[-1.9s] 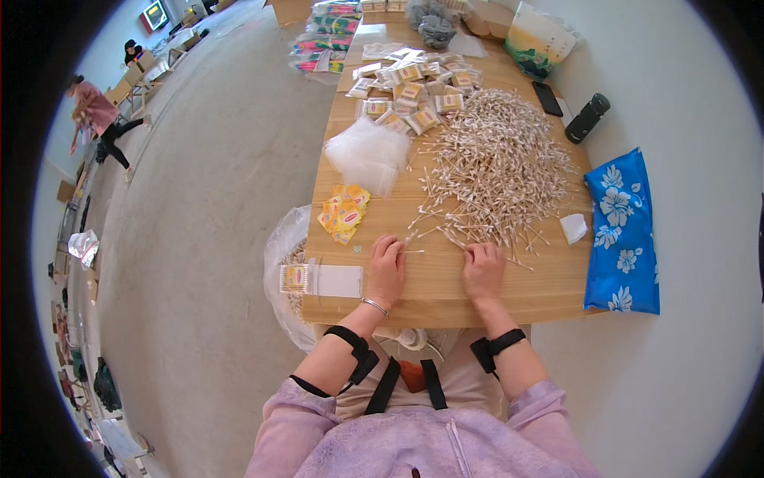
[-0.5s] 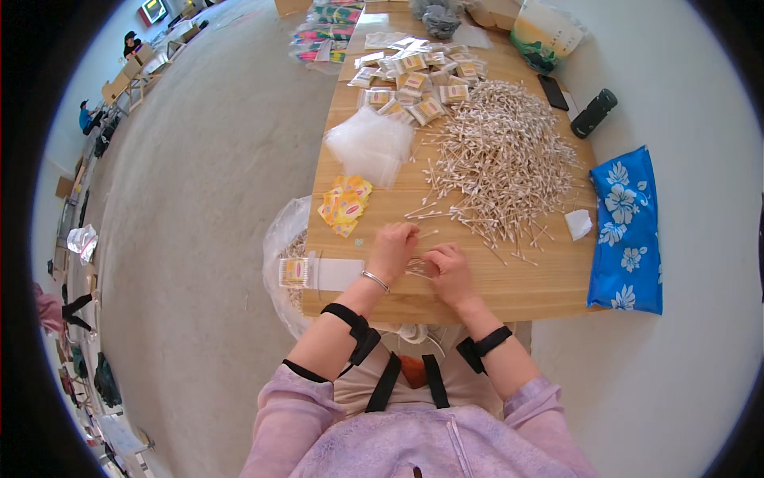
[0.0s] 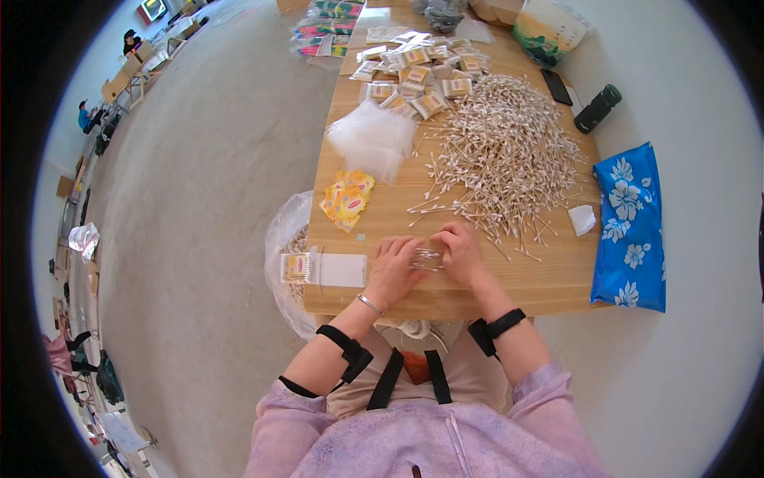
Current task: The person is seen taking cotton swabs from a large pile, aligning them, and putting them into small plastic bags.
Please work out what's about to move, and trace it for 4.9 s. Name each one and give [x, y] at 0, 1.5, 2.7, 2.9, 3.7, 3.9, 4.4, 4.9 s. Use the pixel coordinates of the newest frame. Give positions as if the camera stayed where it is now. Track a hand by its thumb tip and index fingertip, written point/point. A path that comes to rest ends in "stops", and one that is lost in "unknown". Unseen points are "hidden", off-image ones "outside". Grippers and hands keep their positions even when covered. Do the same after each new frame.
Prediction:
bunch of cotton swabs: [427, 257] [405, 268] [407, 257] [419, 257] [412, 259] [408, 262] stops
left hand: [424, 276]/[421, 244] [390, 245]/[394, 230] [385, 239]/[390, 225] [418, 272]/[416, 241] [405, 259]/[395, 233] [381, 246]/[377, 227] [388, 243]/[393, 228] [377, 242]/[387, 228]
right hand: [447, 243]/[438, 234] [397, 294]/[416, 249] [427, 251]/[432, 226] [435, 229]/[429, 216] [425, 209]/[425, 202] [412, 230]/[414, 224] [422, 249]/[429, 225] [397, 296]/[414, 246]

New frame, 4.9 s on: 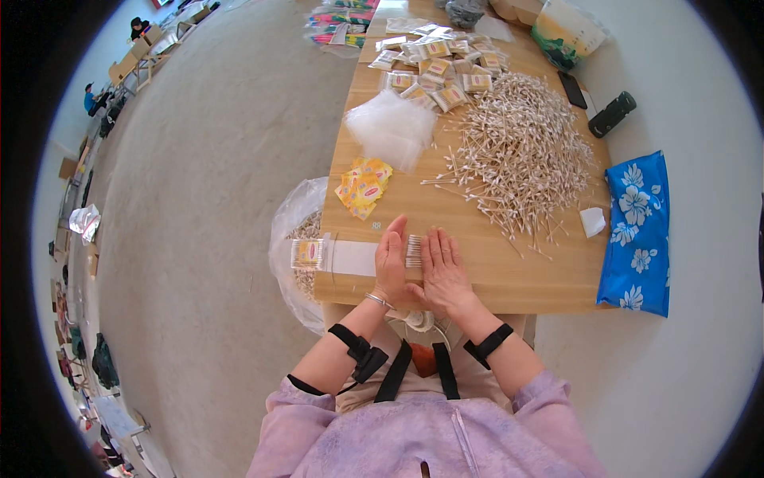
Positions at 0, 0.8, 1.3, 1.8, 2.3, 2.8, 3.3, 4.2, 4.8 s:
left hand: [390, 231]/[400, 218] [391, 232]/[402, 218] [386, 231]/[399, 218] [419, 302]/[415, 268] [422, 298]/[416, 262] [426, 294]/[415, 258] [427, 289]/[415, 251] [415, 284]/[412, 241] [413, 283]/[411, 249]
right hand: [407, 287]/[426, 237] [435, 247]/[441, 222] [405, 292]/[427, 243] [407, 296]/[428, 241] [413, 291]/[428, 240] [416, 287]/[428, 241] [413, 289]/[427, 241] [409, 292]/[428, 242] [406, 298]/[429, 248]

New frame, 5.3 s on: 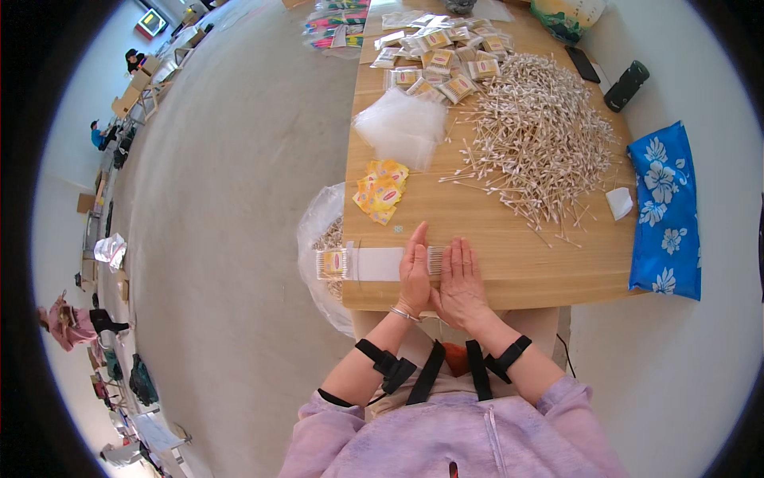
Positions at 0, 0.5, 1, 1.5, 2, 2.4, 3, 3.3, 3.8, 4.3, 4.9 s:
bunch of cotton swabs: [437, 263] [381, 263] [378, 263] [369, 263] [358, 264] [360, 261] hidden hidden hidden hidden hidden
left hand: [418, 243]/[422, 225] [358, 244]/[367, 229] [354, 247]/[366, 232] [332, 248]/[323, 231] [329, 249]/[337, 235] [320, 246]/[332, 233] [311, 247]/[336, 233] [326, 245]/[340, 232] [342, 244]/[332, 226] [454, 243]/[457, 210] [458, 187]/[454, 174]
right hand: [429, 291]/[448, 248] [377, 287]/[392, 249] [374, 289]/[390, 248] [371, 294]/[385, 250] [355, 296]/[368, 250] [359, 274]/[374, 235] [342, 258]/[356, 227] [334, 259]/[347, 229] [462, 181]/[463, 158] [483, 239]/[483, 218] [489, 237]/[490, 218]

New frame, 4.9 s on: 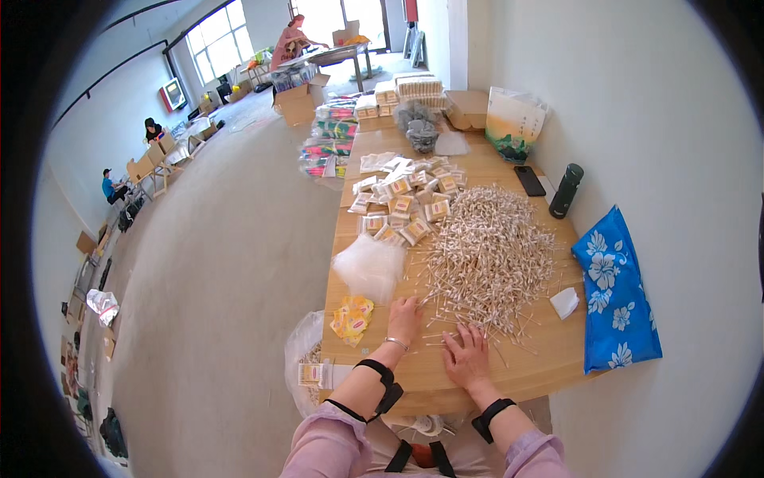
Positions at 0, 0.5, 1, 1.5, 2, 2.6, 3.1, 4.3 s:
bunch of cotton swabs: hidden [425, 341] [424, 358] [422, 355] [417, 354] stops
left hand: [421, 311]/[418, 300] [409, 351]/[408, 344] [411, 362]/[412, 355] [413, 366]/[409, 350] [414, 365]/[405, 342] stops
right hand: [448, 351]/[448, 335] [451, 345]/[454, 336] [436, 335]/[439, 334] [450, 321]/[451, 318] [428, 340]/[424, 336] [425, 323]/[427, 318] [417, 341]/[417, 337] [434, 345]/[433, 342]

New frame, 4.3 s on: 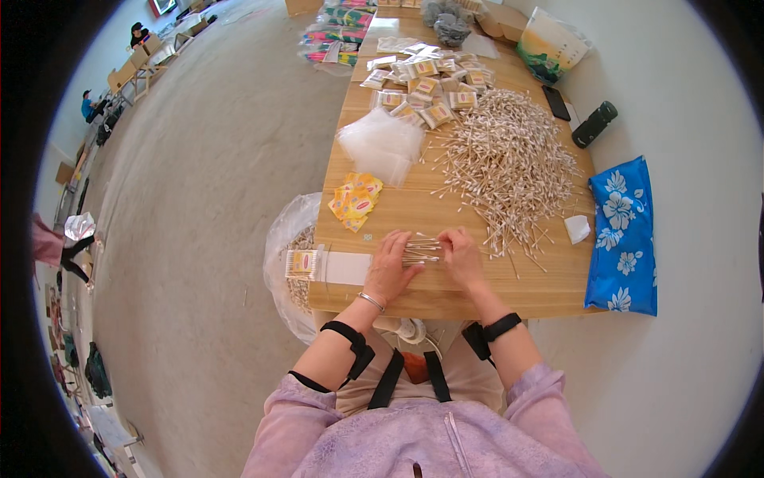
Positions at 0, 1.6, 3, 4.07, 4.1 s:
bunch of cotton swabs: [421, 249] [397, 256] [409, 251] stops
left hand: [420, 267]/[410, 234] [384, 238]/[387, 224] [385, 233]/[393, 221] [377, 236]/[389, 222] [377, 236]/[390, 222]
right hand: [441, 243]/[439, 241] [390, 286]/[405, 244] [426, 243]/[437, 222] [406, 265]/[417, 234] [408, 261]/[419, 232]

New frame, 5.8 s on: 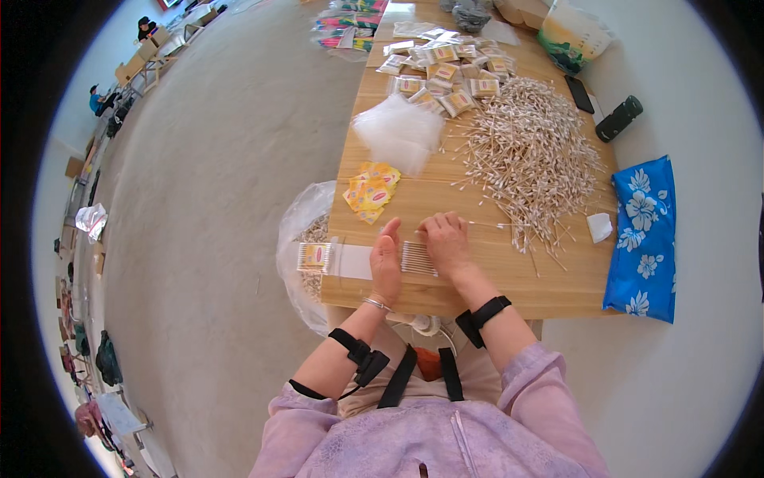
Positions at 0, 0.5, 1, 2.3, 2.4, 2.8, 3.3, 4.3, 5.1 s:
right hand: [425, 233]/[427, 229] [434, 243]/[432, 232] [427, 246]/[427, 230] [404, 288]/[427, 241] [404, 290]/[428, 241] [407, 290]/[427, 240] [409, 289]/[427, 240] [415, 286]/[427, 239] [416, 284]/[428, 240]

